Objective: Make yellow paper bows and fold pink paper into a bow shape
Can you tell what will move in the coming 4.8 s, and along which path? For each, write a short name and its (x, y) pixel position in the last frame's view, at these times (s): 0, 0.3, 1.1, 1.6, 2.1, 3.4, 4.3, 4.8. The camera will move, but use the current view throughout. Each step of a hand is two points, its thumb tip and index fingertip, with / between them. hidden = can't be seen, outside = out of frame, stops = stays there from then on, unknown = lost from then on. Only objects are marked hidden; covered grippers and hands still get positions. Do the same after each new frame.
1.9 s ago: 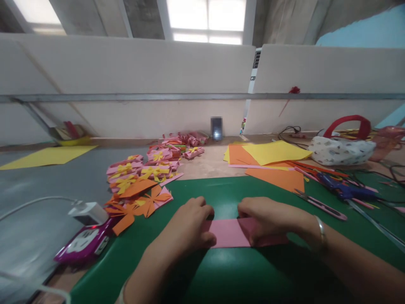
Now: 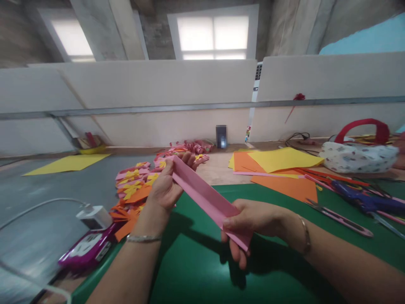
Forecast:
pink paper sheet: (209, 200) (214, 192) (215, 190) (209, 178) (224, 199) (223, 207) (233, 226) (230, 203)
left hand: (170, 158)/(182, 152) (214, 173)/(217, 171) (197, 161)/(215, 165) (216, 169)/(217, 170) (219, 192)/(222, 186) (224, 190)/(226, 181) (220, 180)/(228, 191) (206, 172)/(216, 176)
right hand: (220, 227)/(225, 245) (220, 214)/(222, 233) (225, 218)/(228, 236) (222, 212)/(226, 215) (227, 187)/(225, 196) (231, 193)/(228, 177) (231, 192)/(228, 195) (243, 175)/(239, 179)

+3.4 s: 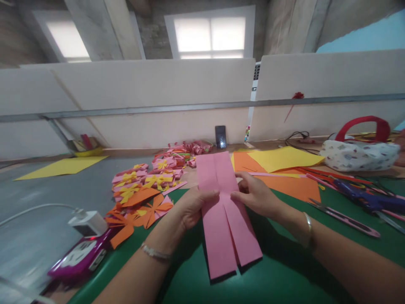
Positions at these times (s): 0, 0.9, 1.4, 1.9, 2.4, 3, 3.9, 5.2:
pink paper sheet: (225, 209) (235, 229) (232, 205) (231, 211) (242, 215) (230, 199) (225, 166) (225, 165)
left hand: (226, 192)/(227, 182) (221, 182)/(229, 192) (207, 173)/(216, 177) (210, 192)/(208, 165) (226, 208)/(236, 212) (210, 198)/(213, 200) (211, 179)/(205, 173) (206, 173)/(207, 172)
right hand: (233, 195)/(229, 178) (232, 193)/(229, 196) (245, 176)/(241, 180) (247, 194)/(236, 198) (258, 193)/(242, 199) (253, 186)/(249, 183) (245, 171)/(249, 172) (245, 172)/(246, 174)

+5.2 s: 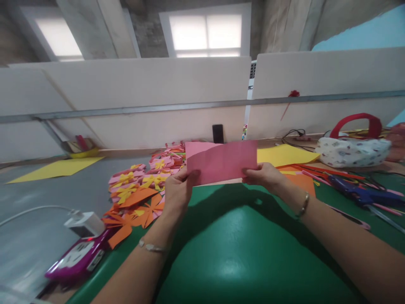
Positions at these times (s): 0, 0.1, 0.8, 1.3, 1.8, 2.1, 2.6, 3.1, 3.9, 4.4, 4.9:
pink paper sheet: (221, 163) (224, 165) (226, 184) (227, 189) (229, 197) (230, 207) (228, 206) (229, 205) (232, 206) (235, 203) (236, 194)
left hand: (202, 172)/(203, 170) (203, 174)/(204, 171) (205, 172)/(201, 175) (205, 174)/(200, 177) (206, 180)/(202, 187) (204, 190)/(200, 198) (203, 195)/(202, 196) (230, 194)/(223, 197) (239, 201)/(236, 189) (234, 200)/(231, 187) (208, 188)/(206, 193)
right hand: (241, 169)/(243, 171) (243, 166)/(244, 159) (245, 166)/(248, 168) (246, 166)/(246, 168) (248, 170)/(244, 173) (245, 180)/(244, 186) (240, 184)/(241, 187) (239, 185)/(239, 187) (242, 183)/(239, 184) (245, 180)/(242, 182) (250, 168)/(248, 170)

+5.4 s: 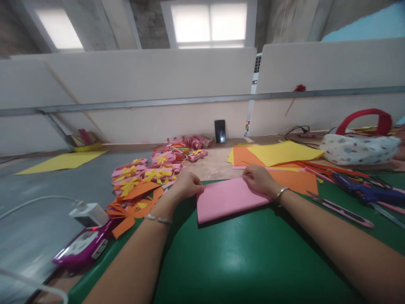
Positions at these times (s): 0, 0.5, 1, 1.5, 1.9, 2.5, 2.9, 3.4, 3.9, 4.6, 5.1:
pink paper sheet: (231, 199) (228, 197) (229, 196) (228, 198) (229, 198) (229, 198) (229, 196) (227, 198) (224, 199) (190, 214) (201, 211)
left hand: (202, 189)/(201, 193) (217, 186)/(219, 187) (233, 189)/(225, 187) (237, 204)/(237, 189) (237, 219)/(241, 195) (234, 223)/(241, 196) (234, 225)/(241, 196) (234, 223)/(237, 184) (198, 225)/(191, 182) (204, 261)/(196, 233) (201, 253)/(197, 230)
right hand: (246, 175)/(245, 178) (242, 178)/(241, 181) (241, 179)/(242, 180) (239, 180)/(242, 179) (243, 179)/(242, 182) (241, 220)/(234, 214) (283, 215)/(267, 206) (238, 194)/(236, 192) (236, 196)/(237, 196) (273, 254)/(266, 221) outside

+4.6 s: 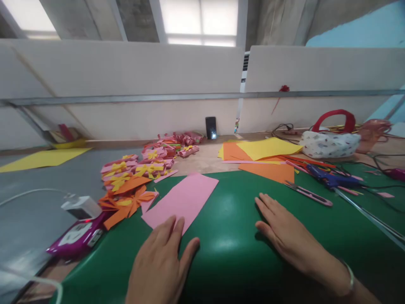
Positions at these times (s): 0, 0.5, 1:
pink paper sheet: (181, 203) (191, 200) (218, 214)
left hand: (194, 241)/(186, 220) (191, 235)/(188, 217) (202, 252)/(205, 233)
right hand: (252, 231)/(248, 206) (248, 288)/(230, 270) (255, 225)/(246, 226)

